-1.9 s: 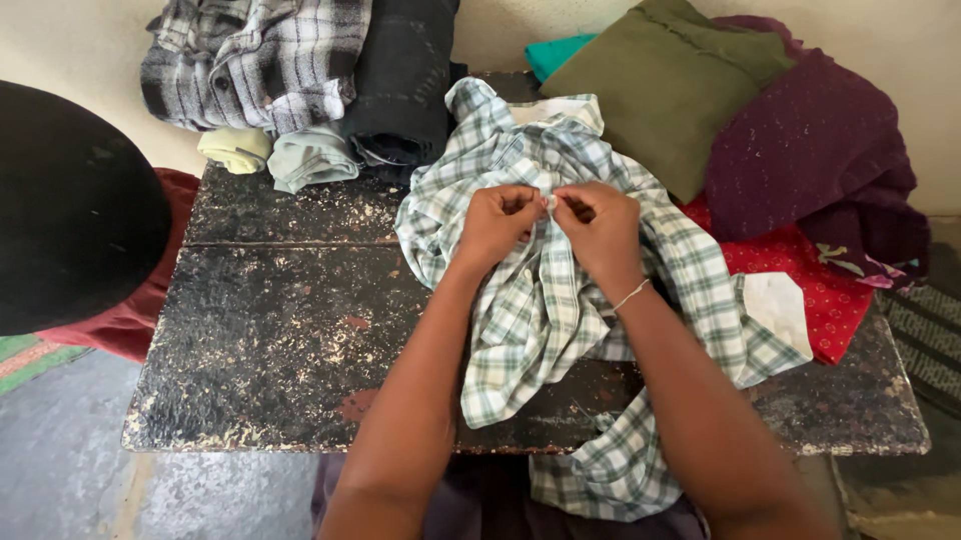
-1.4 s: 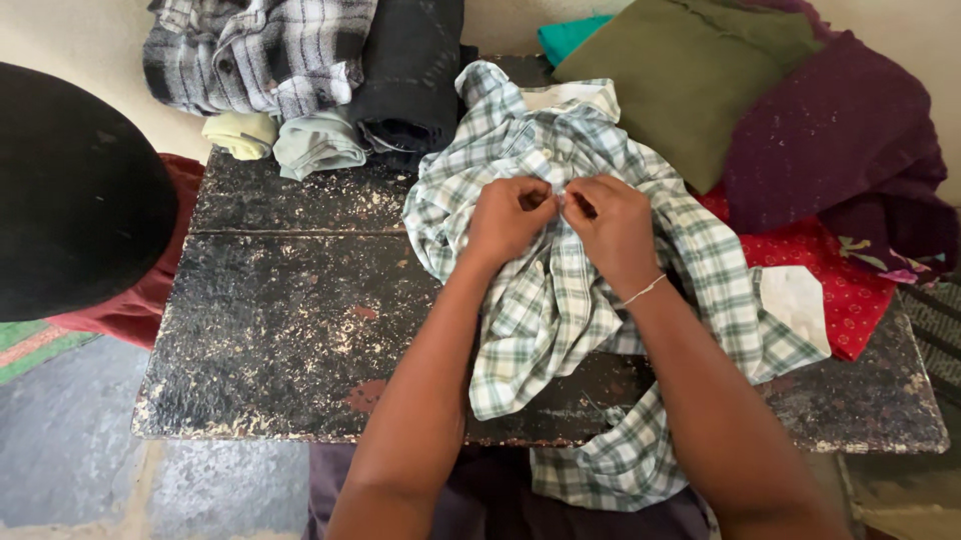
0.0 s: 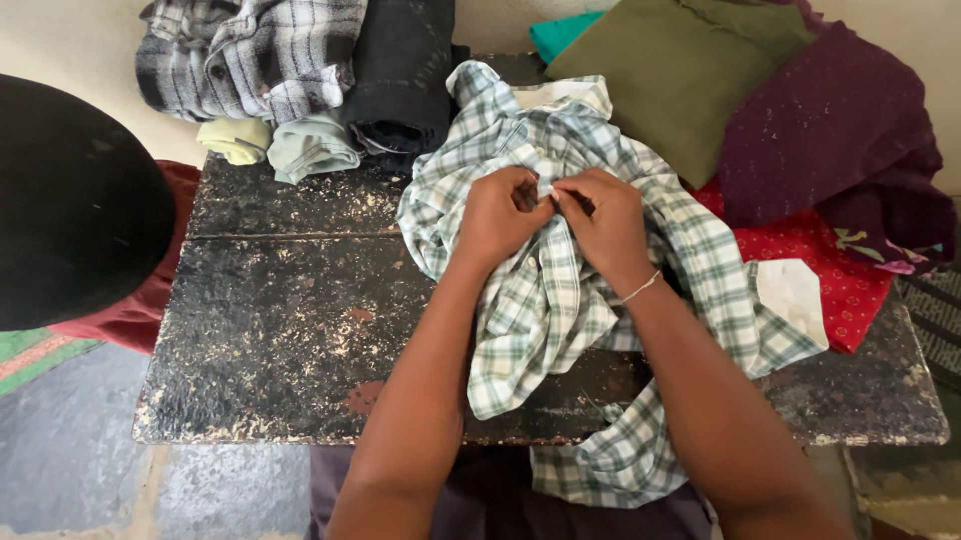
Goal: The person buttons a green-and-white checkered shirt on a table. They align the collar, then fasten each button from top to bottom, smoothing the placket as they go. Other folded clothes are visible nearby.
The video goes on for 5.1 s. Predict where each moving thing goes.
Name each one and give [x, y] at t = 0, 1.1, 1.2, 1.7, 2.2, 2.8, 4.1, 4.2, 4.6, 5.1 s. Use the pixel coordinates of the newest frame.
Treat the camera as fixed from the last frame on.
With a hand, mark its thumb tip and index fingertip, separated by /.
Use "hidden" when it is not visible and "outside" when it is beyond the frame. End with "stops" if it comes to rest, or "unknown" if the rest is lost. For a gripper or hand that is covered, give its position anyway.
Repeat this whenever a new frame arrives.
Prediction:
green-and-white checkered shirt: [562, 251] [562, 251] [562, 251] [562, 253] [560, 251] [557, 253] [558, 282] [557, 292] [566, 305] [570, 310]
left hand: [549, 201]/[535, 187] [545, 202]/[545, 183] [546, 202]/[544, 184] [548, 203]/[545, 195] [548, 195]/[539, 195] [545, 185]/[544, 186] [484, 161]/[479, 144] [506, 183]/[499, 158] [518, 210]/[501, 215] [407, 127]/[428, 155]
right hand: [556, 194]/[557, 187] [558, 195]/[566, 191] [559, 195]/[567, 192] [562, 192]/[564, 190] [561, 188]/[561, 188] [559, 187]/[561, 186] [552, 241]/[548, 224] [558, 248]/[550, 234] [577, 184]/[574, 179] [584, 177]/[597, 151]

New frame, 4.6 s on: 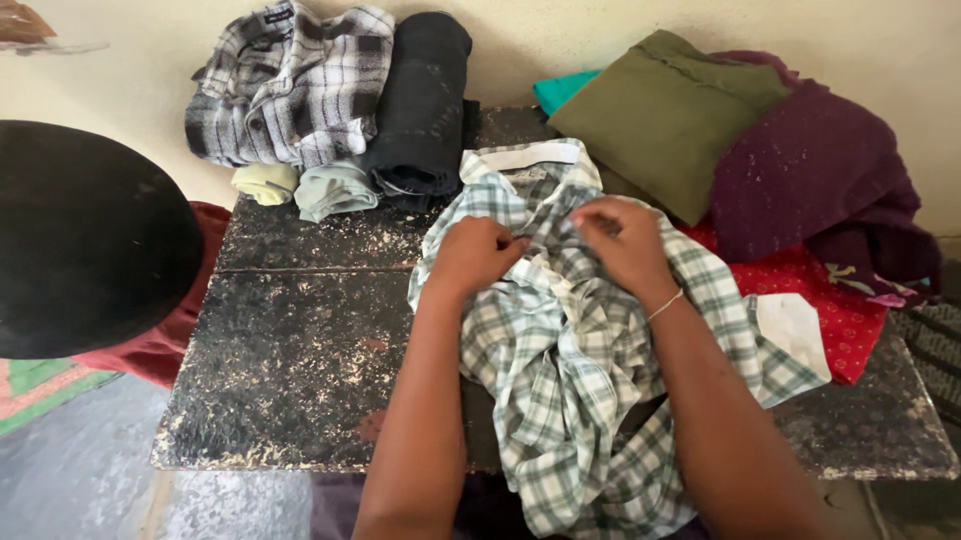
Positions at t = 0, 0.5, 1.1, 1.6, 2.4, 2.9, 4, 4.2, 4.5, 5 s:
green-and-white checkered shirt: [571, 334] [575, 340] [566, 342] [570, 341] [562, 337] [570, 330] [565, 337] [562, 341] [530, 386] [542, 331]
left hand: [525, 247]/[509, 252] [427, 174]/[444, 199] [424, 177]/[467, 189] [489, 207]/[495, 217] [434, 196]/[444, 172] [466, 209]/[459, 212] [438, 258]/[427, 243] [424, 263]/[419, 232] [335, 294]/[343, 232] [528, 246]/[522, 216]
right hand: [578, 223]/[575, 219] [584, 218]/[595, 196] [565, 233]/[583, 176] [576, 215]/[586, 181] [617, 193]/[623, 174] [583, 226]/[606, 198] [607, 229]/[634, 212] [615, 257]/[632, 248] [686, 282]/[686, 272] [605, 228]/[617, 236]

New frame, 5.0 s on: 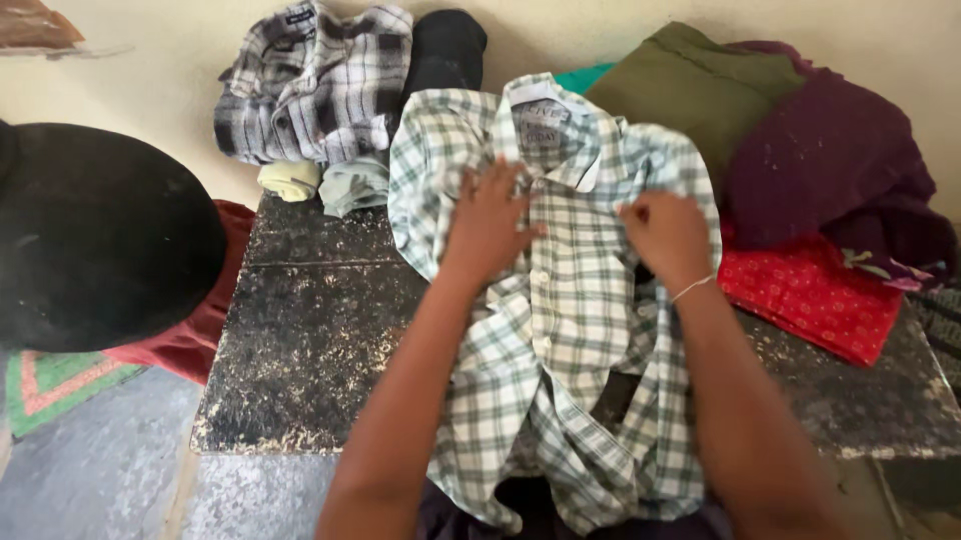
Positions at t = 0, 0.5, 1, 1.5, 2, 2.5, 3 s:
green-and-white checkered shirt: [556, 307] [554, 295] stops
left hand: [539, 223]/[532, 193] [529, 221]/[522, 192] [522, 221]/[518, 194] [519, 223]/[525, 201] [515, 222]/[520, 206] [512, 217]/[514, 182] [522, 219]/[522, 178]
right hand: [617, 202]/[630, 211] [601, 233]/[653, 249] [600, 237]/[647, 256] [596, 237]/[624, 249] [594, 238]/[624, 256] [614, 190]/[623, 185] [603, 199]/[601, 202]

